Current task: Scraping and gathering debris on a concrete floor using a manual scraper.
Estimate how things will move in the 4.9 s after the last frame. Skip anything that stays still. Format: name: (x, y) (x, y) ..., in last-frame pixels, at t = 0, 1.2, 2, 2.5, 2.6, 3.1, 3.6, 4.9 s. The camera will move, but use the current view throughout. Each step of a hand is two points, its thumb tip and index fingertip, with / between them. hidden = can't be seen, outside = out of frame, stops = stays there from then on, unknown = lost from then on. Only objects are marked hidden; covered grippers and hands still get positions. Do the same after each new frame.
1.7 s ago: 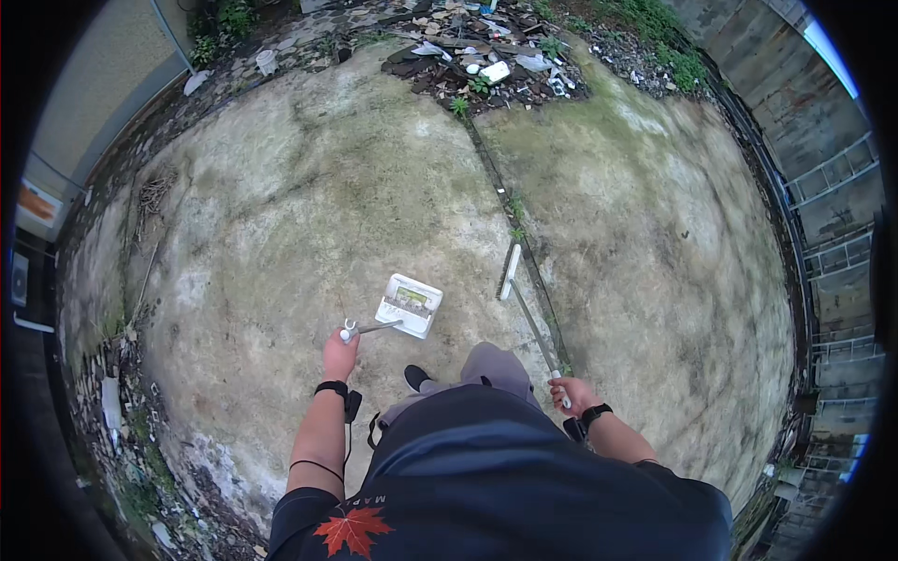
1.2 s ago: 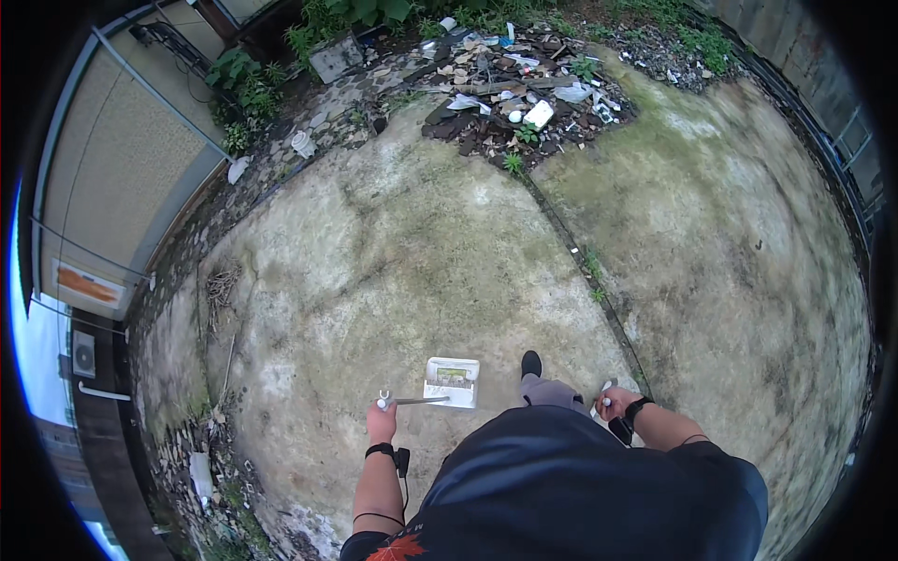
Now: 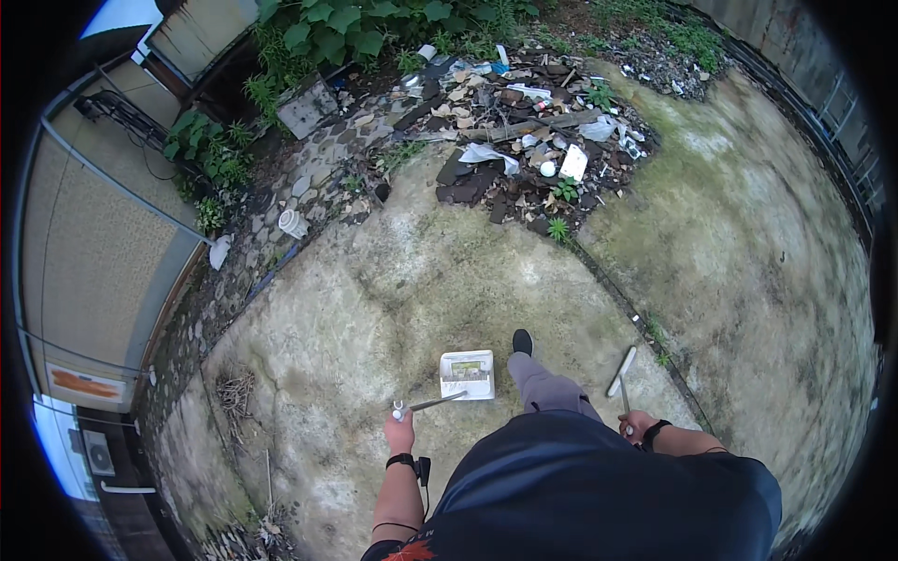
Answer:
white long-handled dustpan: (467, 376) (382, 179) (404, 32) (395, 108) (391, 110) (371, 110) (362, 122) (361, 169)
white long-handled scraper broom: (622, 372) (468, 188) (506, 209) (495, 205) (489, 202) (448, 158) (401, 120) (378, 149)
left hand: (410, 412)/(402, 415) (335, 205)/(332, 208) (350, 81)/(347, 82) (358, 100)/(355, 102) (357, 103)/(354, 105) (339, 118)/(337, 121) (339, 125)/(336, 126) (318, 157)/(318, 156)
right hand: (619, 418)/(621, 421) (500, 278)/(504, 279) (491, 222)/(490, 219) (462, 241)/(457, 240) (460, 237)/(456, 236) (436, 181)/(434, 178) (404, 166)/(404, 166) (358, 217)/(356, 219)

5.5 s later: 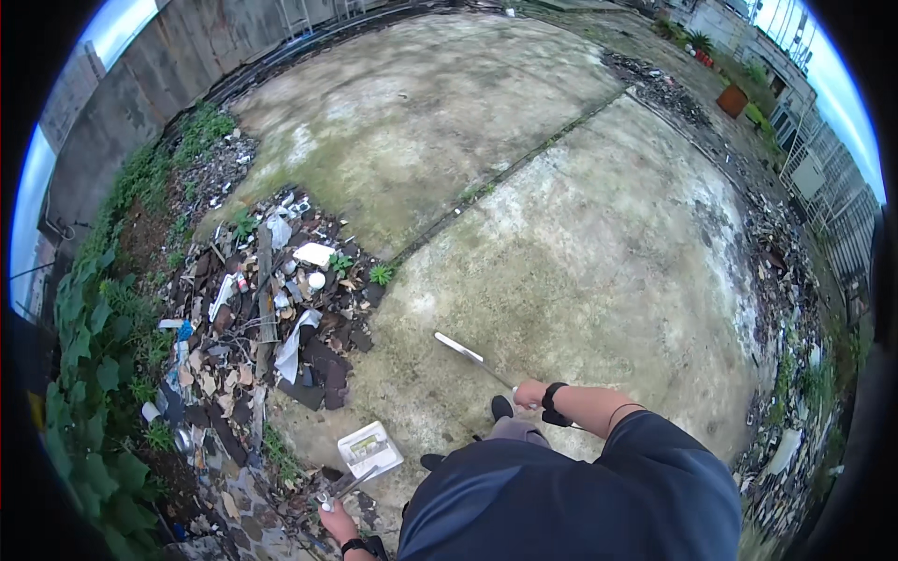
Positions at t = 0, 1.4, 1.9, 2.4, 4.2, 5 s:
white long-handled dustpan: (369, 452) (346, 510) (450, 420) (542, 369) (671, 383) (696, 325)
white long-handled scraper broom: (459, 348) (450, 427) (618, 336) (559, 383) (710, 427) (723, 450)
left hand: (336, 502)/(331, 503) (349, 558)/outside (383, 519)/(380, 519) (473, 476)/(470, 480) (640, 367)/(636, 367) (682, 306)/(679, 302)
right hand: (524, 406)/(524, 406) (528, 445)/(532, 445) (622, 421)/(622, 421) (602, 435)/(600, 434) (691, 483)/(691, 483) (711, 484)/(711, 485)

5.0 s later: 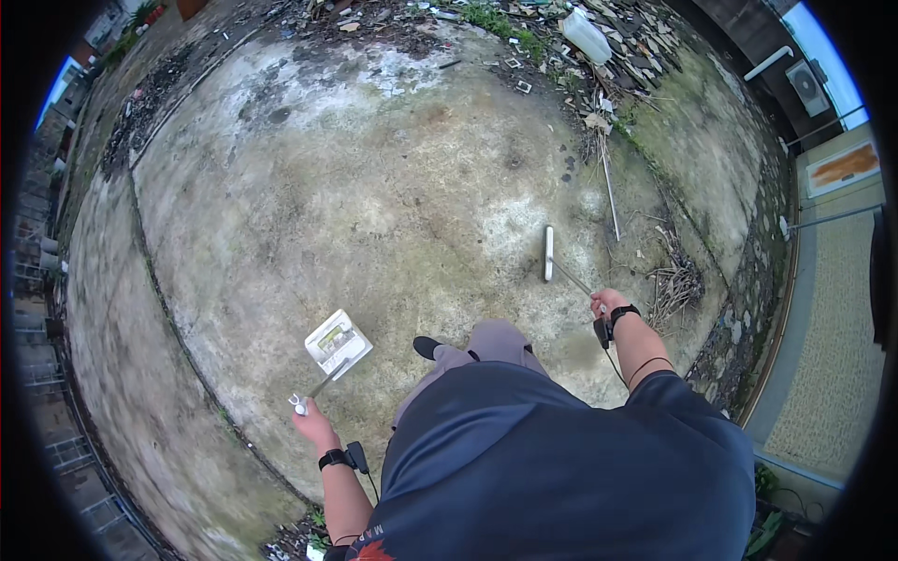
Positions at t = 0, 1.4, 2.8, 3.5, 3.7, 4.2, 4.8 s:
white long-handled dustpan: (338, 345) (414, 164) (400, 79) (448, 35) (437, 28) (387, 24) (397, 1)
white long-handled scraper broom: (549, 254) (556, 172) (431, 41) (644, 77) (570, 50) outside (551, 32)
left hand: (309, 401)/(305, 403) (341, 197)/(334, 200) (353, 87)/(346, 90) (377, 40)/(372, 44) (372, 33)/(366, 37) (348, 31)/(342, 35) (355, 0)/(349, 3)
right hand: (589, 296)/(590, 298) (617, 241)/(618, 243) (495, 79)/(496, 81) (578, 87)/(578, 87) (541, 61)/(543, 60) (448, 8)/(449, 9) (552, 44)/(553, 44)

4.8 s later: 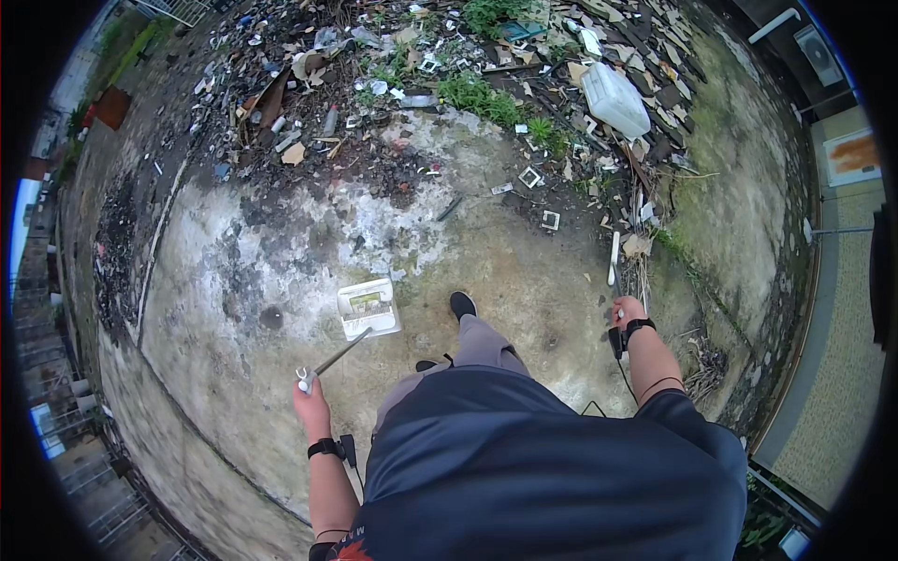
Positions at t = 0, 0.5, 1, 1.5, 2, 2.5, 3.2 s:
white long-handled dustpan: (368, 309) (354, 284) (271, 339) (234, 350) (198, 314) (177, 306) (163, 311)
white long-handled scraper broom: (615, 258) (578, 249) (273, 231) (321, 270) (223, 239) (159, 189) (195, 242)
left hand: (316, 378)/(308, 377) (298, 373)/(295, 374) (259, 382)/(259, 386) (233, 387)/(232, 392) (192, 377)/(195, 382) (173, 350)/(174, 355) (160, 348)/(161, 353)
right hand: (616, 299)/(618, 301) (532, 279)/(535, 279) (375, 283)/(379, 285) (343, 281)/(347, 280) (228, 224)/(229, 219) (230, 220)/(234, 217) (206, 249)/(203, 243)

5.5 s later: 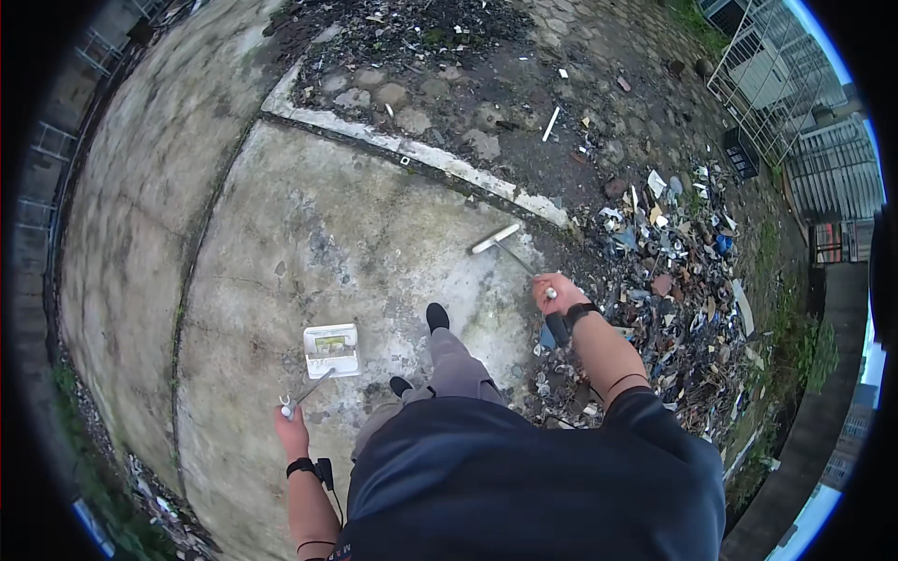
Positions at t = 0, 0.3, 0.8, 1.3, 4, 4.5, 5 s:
white long-handled dustpan: (331, 351) (337, 355) (387, 422) (424, 471) (274, 280) (243, 334) (207, 303)
white long-handled scraper broom: (495, 238) (541, 88) (381, 306) (359, 467) (399, 119) (220, 271) (236, 160)
left hand: (297, 407)/(290, 408) (311, 427)/(305, 429) (390, 490)/(386, 492) (440, 520)/(439, 524) (271, 356)/(268, 363) (245, 362)/(242, 366) (206, 334)/(203, 340)
right hand: (533, 290)/(543, 292) (522, 262)/(522, 264) (457, 325)/(461, 325) (448, 413)/(452, 410) (401, 168)/(403, 167) (288, 235)/(291, 233) (283, 180)/(283, 180)

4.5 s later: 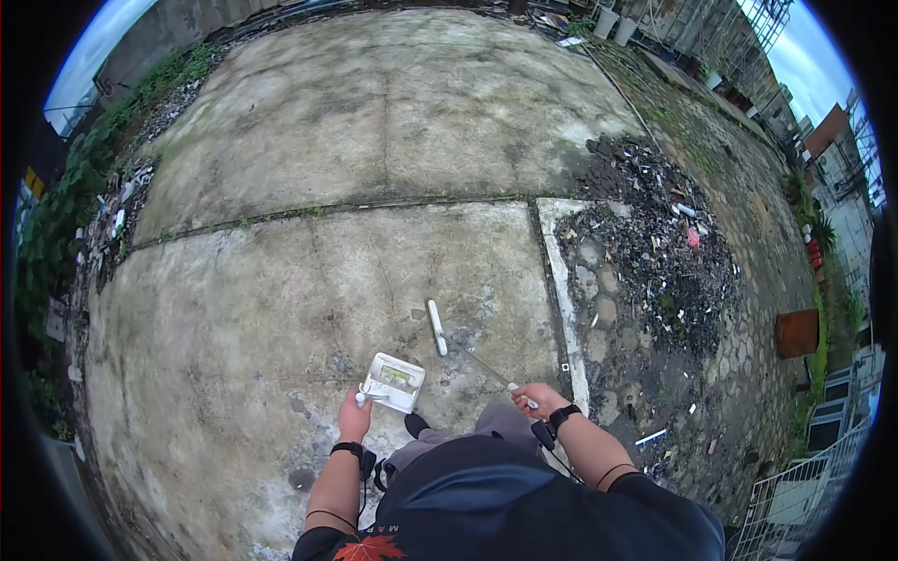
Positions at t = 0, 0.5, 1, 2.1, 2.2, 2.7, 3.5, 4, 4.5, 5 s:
white long-handled dustpan: (393, 383) (395, 321) (430, 276) (407, 277) (405, 275) (405, 274) (417, 265) (424, 267) (449, 254) (467, 259)
white long-handled scraper broom: (436, 327) (528, 265) (501, 250) (508, 237) (501, 247) (410, 266) (499, 234) (450, 235) (516, 235) (481, 254)
left hand: (371, 401)/(361, 394) (367, 340)/(354, 333) (414, 296)/(403, 291) (393, 294)/(388, 285) (391, 297)/(385, 287) (387, 292)/(382, 283) (399, 279)/(394, 270) (399, 280)/(396, 270) (415, 269)/(411, 260) (431, 253)/(428, 245)
right hand: (514, 392)/(518, 395) (538, 332)/(540, 335) (540, 325)/(543, 326) (531, 311)/(532, 311) (535, 312)/(534, 311) (512, 309)/(521, 313) (528, 312)/(534, 313) (528, 303)/(533, 309) (533, 309)/(535, 313) (555, 330)/(561, 337)

